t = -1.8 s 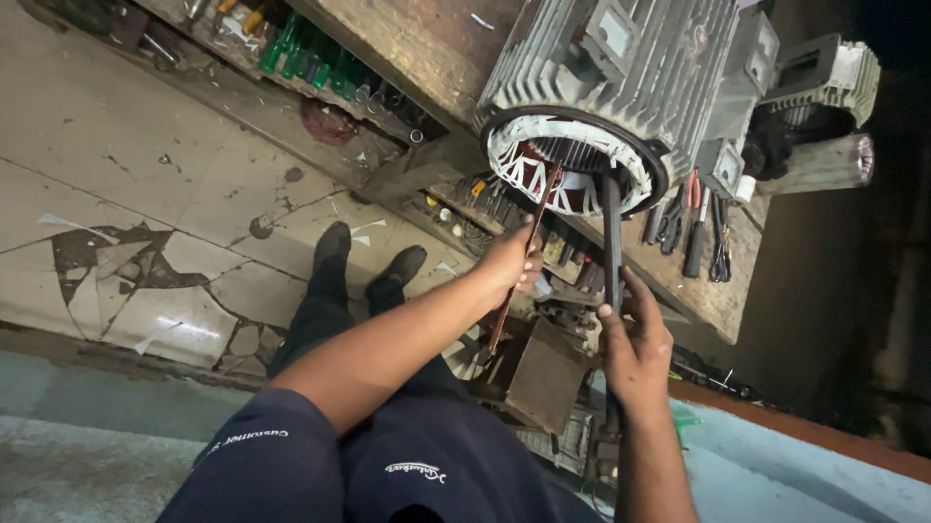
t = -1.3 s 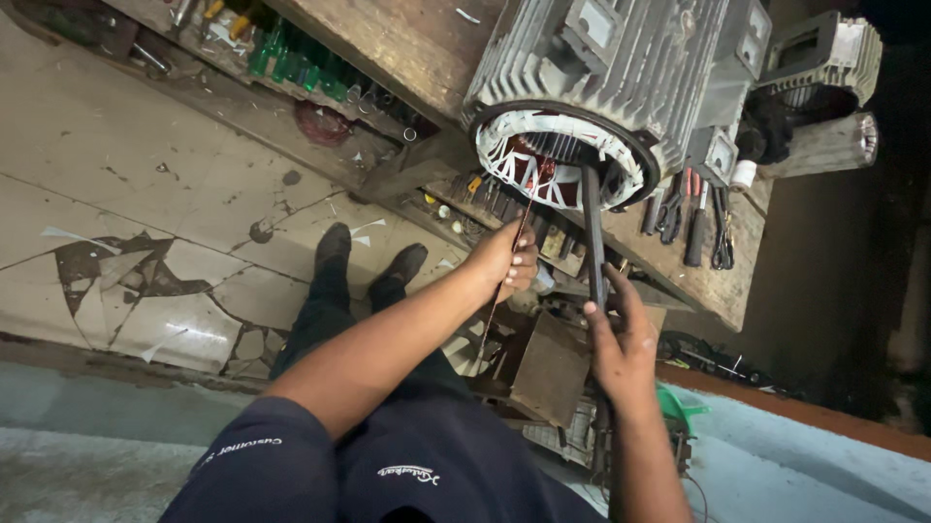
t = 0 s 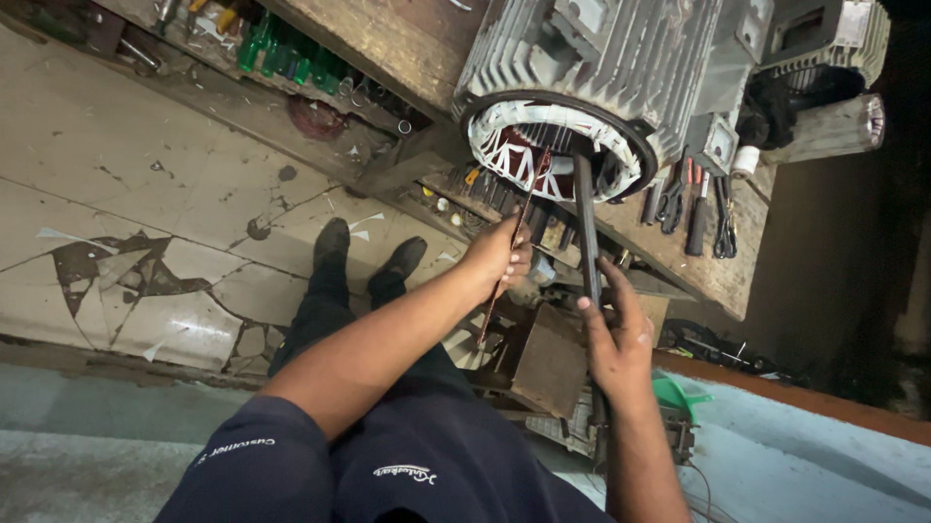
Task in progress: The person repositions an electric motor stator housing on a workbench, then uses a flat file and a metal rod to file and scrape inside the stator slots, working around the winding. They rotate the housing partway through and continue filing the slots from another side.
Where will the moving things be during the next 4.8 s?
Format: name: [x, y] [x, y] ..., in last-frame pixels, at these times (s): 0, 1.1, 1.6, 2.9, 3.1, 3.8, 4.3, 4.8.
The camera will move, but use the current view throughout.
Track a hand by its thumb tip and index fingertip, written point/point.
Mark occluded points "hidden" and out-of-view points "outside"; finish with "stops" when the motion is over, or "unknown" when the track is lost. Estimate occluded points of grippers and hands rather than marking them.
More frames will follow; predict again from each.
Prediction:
left hand: [516, 211]/[516, 243] [520, 210]/[521, 242] [529, 211]/[530, 244] [522, 212]/[527, 241] [523, 209]/[528, 240] [524, 215]/[527, 246] [532, 206]/[539, 238] [526, 213]/[532, 243]
right hand: [584, 302]/[607, 260] [581, 295]/[603, 254] [586, 298]/[608, 255] [577, 291]/[596, 252] [575, 287]/[595, 251] [573, 288]/[585, 248] [587, 276]/[611, 237] [587, 271]/[609, 234]

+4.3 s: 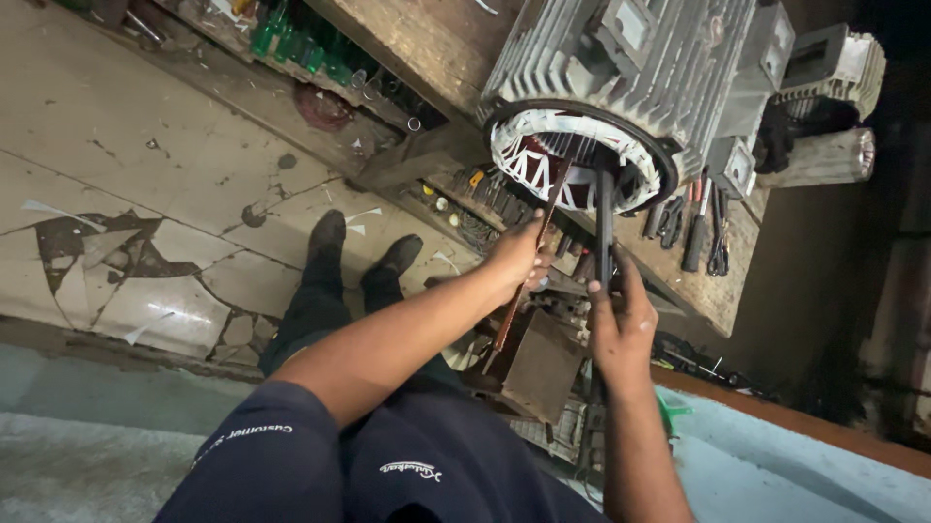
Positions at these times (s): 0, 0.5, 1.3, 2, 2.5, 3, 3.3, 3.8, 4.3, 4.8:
orange flat file blade: [532, 256] [530, 260] [529, 252] [540, 236] [536, 240] [525, 268] [518, 276] [445, 284] [226, 281] outside
dark metal rod: [604, 288] [604, 288] [591, 275] [601, 255] [602, 259] [606, 292] [591, 298] [593, 345] [540, 377] [622, 227]
left hand: [541, 212]/[545, 243] [534, 218]/[538, 249] [540, 205]/[540, 237] [547, 189]/[550, 222] [545, 199]/[547, 231] [528, 231]/[526, 264] [520, 250]/[519, 281] [444, 307]/[427, 323] [109, 362]/[101, 352] outside
right hand: [595, 284]/[620, 247] [595, 279]/[618, 245] [581, 251]/[604, 218] [589, 241]/[604, 205] [598, 247]/[616, 208] [596, 295]/[614, 257] [584, 313]/[604, 274] [588, 433]/[592, 382] [532, 412]/[537, 411] [604, 255]/[625, 238]

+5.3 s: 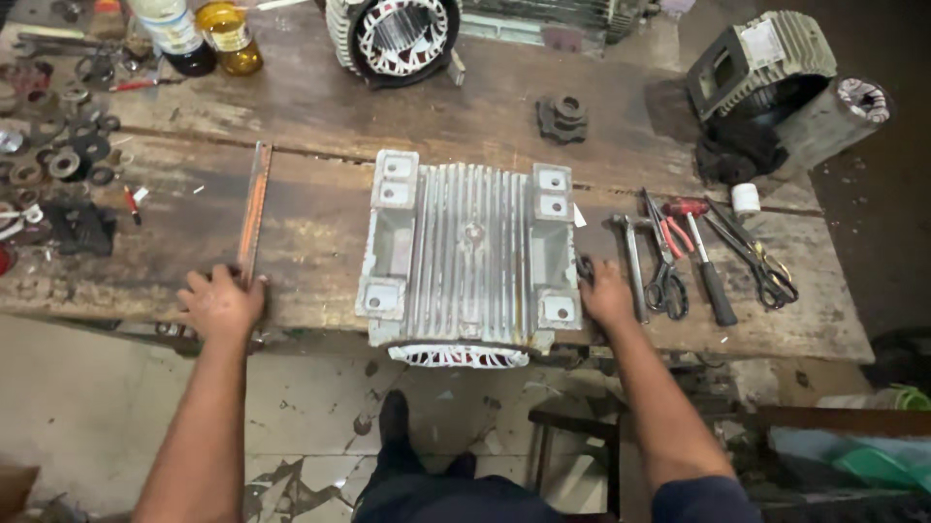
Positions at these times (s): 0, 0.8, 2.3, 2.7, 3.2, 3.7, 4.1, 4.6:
gray finned motor stator housing: [470, 254] [499, 260] [533, 264] [549, 265] [547, 263] [547, 261] [538, 256] [536, 255]
orange flat file blade: [255, 232] [247, 265] [247, 265] [247, 265] [247, 265] [247, 265] [247, 265] [250, 245]
dark metal rod: [585, 269] hidden hidden hidden hidden hidden hidden [616, 314]
left hand: [266, 274]/[226, 266] [443, 208]/[454, 182] [532, 218]/[536, 211] [518, 226]/[533, 213] [511, 238]/[523, 223] [535, 217]/[547, 205] [554, 227]/[553, 197] [279, 286]/[242, 276]
right hand: [572, 274]/[587, 249] [556, 304]/[575, 270] [588, 306]/[596, 294] [617, 287]/[614, 271] [580, 303]/[572, 286] [597, 323]/[597, 288] [641, 329]/[653, 317] [622, 353]/[639, 331]

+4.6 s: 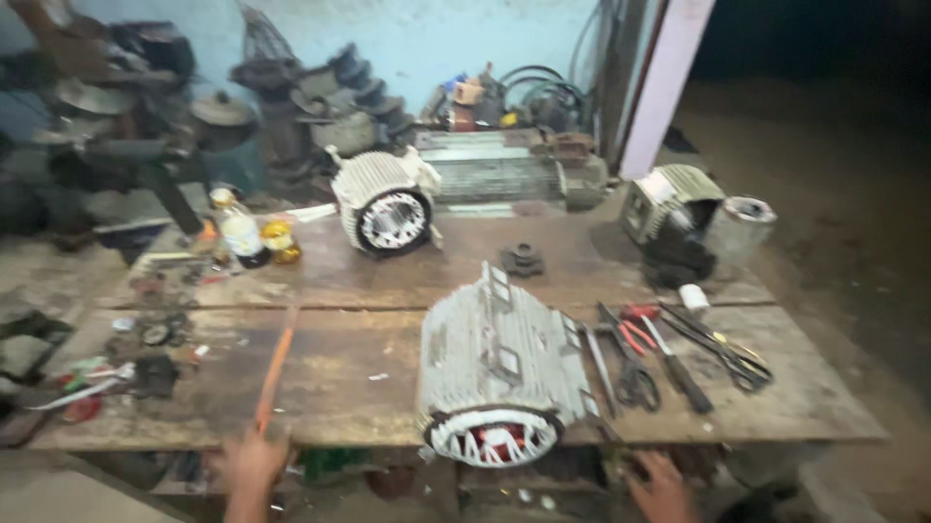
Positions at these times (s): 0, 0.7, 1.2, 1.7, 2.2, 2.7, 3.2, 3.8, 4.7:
orange flat file blade: [271, 385] [250, 389] [284, 492] outside outside outside outside outside outside
dark metal rod: [602, 424] [652, 457] [690, 483] outside outside outside outside outside outside
left hand: [290, 420]/[262, 416] [259, 453]/[246, 472] outside outside outside [503, 512]/[516, 521] [500, 508]/[513, 518] [508, 500]/[520, 515] [500, 498]/[513, 511]
right hand: [618, 466]/[629, 439] [561, 387]/[567, 357] outside/[678, 511] outside outside outside/[585, 522] outside/[572, 496] outside/[570, 495] outside/[563, 494]

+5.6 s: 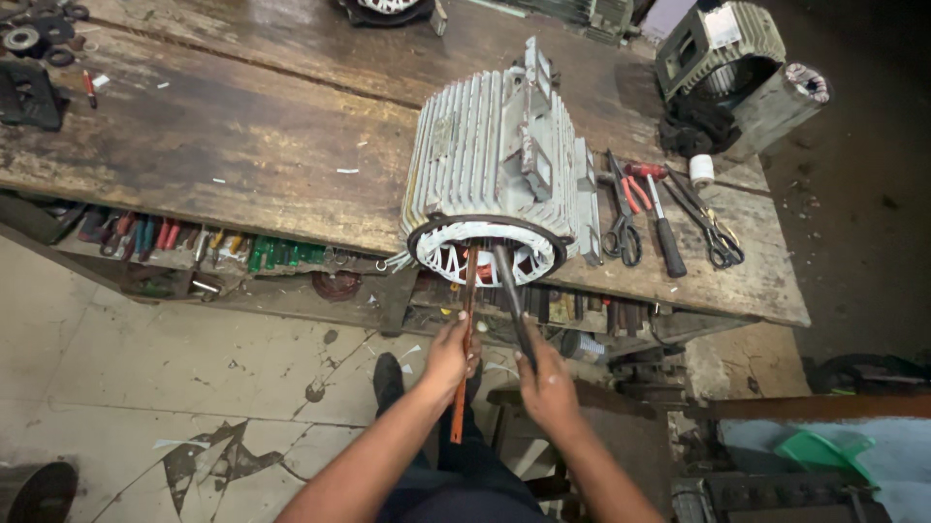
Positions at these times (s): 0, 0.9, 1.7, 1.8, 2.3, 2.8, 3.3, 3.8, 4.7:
orange flat file blade: [465, 340] [470, 336] [479, 340] [479, 338] [476, 335] [477, 321] [475, 332] [465, 359] [460, 345]
dark metal rod: [524, 341] [519, 335] [543, 347] [544, 345] [528, 330] [526, 313] [521, 324] [530, 359] [517, 351]
left hand: [463, 315]/[473, 332] [466, 312]/[476, 333] [475, 318]/[488, 335] [476, 312]/[489, 331] [473, 309]/[485, 320] [475, 287]/[488, 300] [472, 302]/[482, 319] [464, 344]/[474, 357] [457, 323]/[467, 340]
right hand: [519, 356]/[527, 321] [514, 342]/[526, 307] [535, 347]/[548, 303] [534, 343]/[548, 300] [522, 335]/[532, 296] [515, 308]/[522, 273] [517, 328]/[527, 294] [526, 378]/[536, 342] [511, 363]/[518, 330]

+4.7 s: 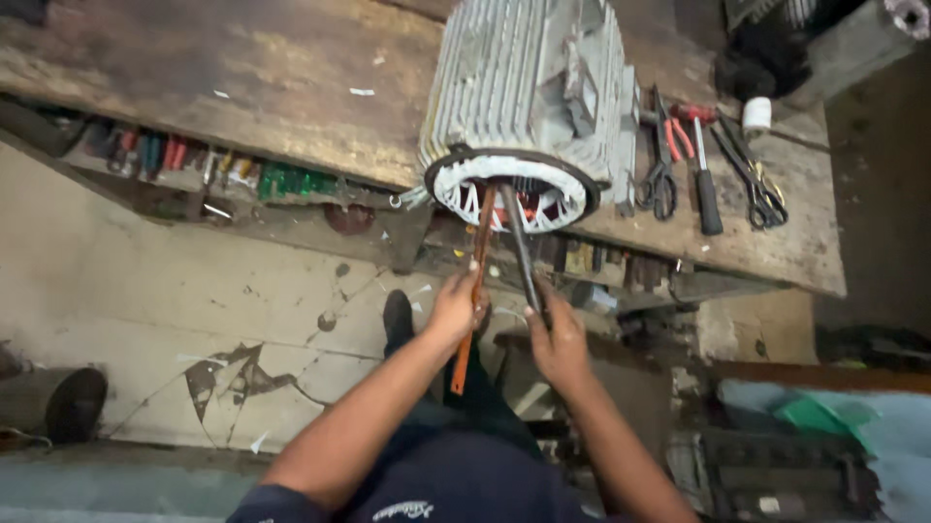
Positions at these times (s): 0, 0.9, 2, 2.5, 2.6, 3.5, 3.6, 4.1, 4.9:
orange flat file blade: [474, 288] [481, 285] [499, 282] stops
dark metal rod: [534, 298] [558, 303] [564, 320] [555, 307] [553, 306] [552, 306] [552, 305] [552, 307] [547, 300]
left hand: [473, 265]/[481, 282] [482, 254]/[495, 263] [498, 251]/[506, 266] [498, 251]/[508, 262] [498, 250]/[507, 262] [496, 249]/[507, 260] [497, 249]/[508, 262] [498, 250]/[506, 265] [497, 254]/[504, 271]
right hand: [527, 310]/[537, 277] [550, 315]/[568, 273] [554, 337]/[573, 292] [544, 319]/[563, 281] [546, 319]/[564, 280] [541, 318]/[562, 280] [542, 320]/[562, 281] [542, 320]/[563, 281] [540, 312]/[551, 278]

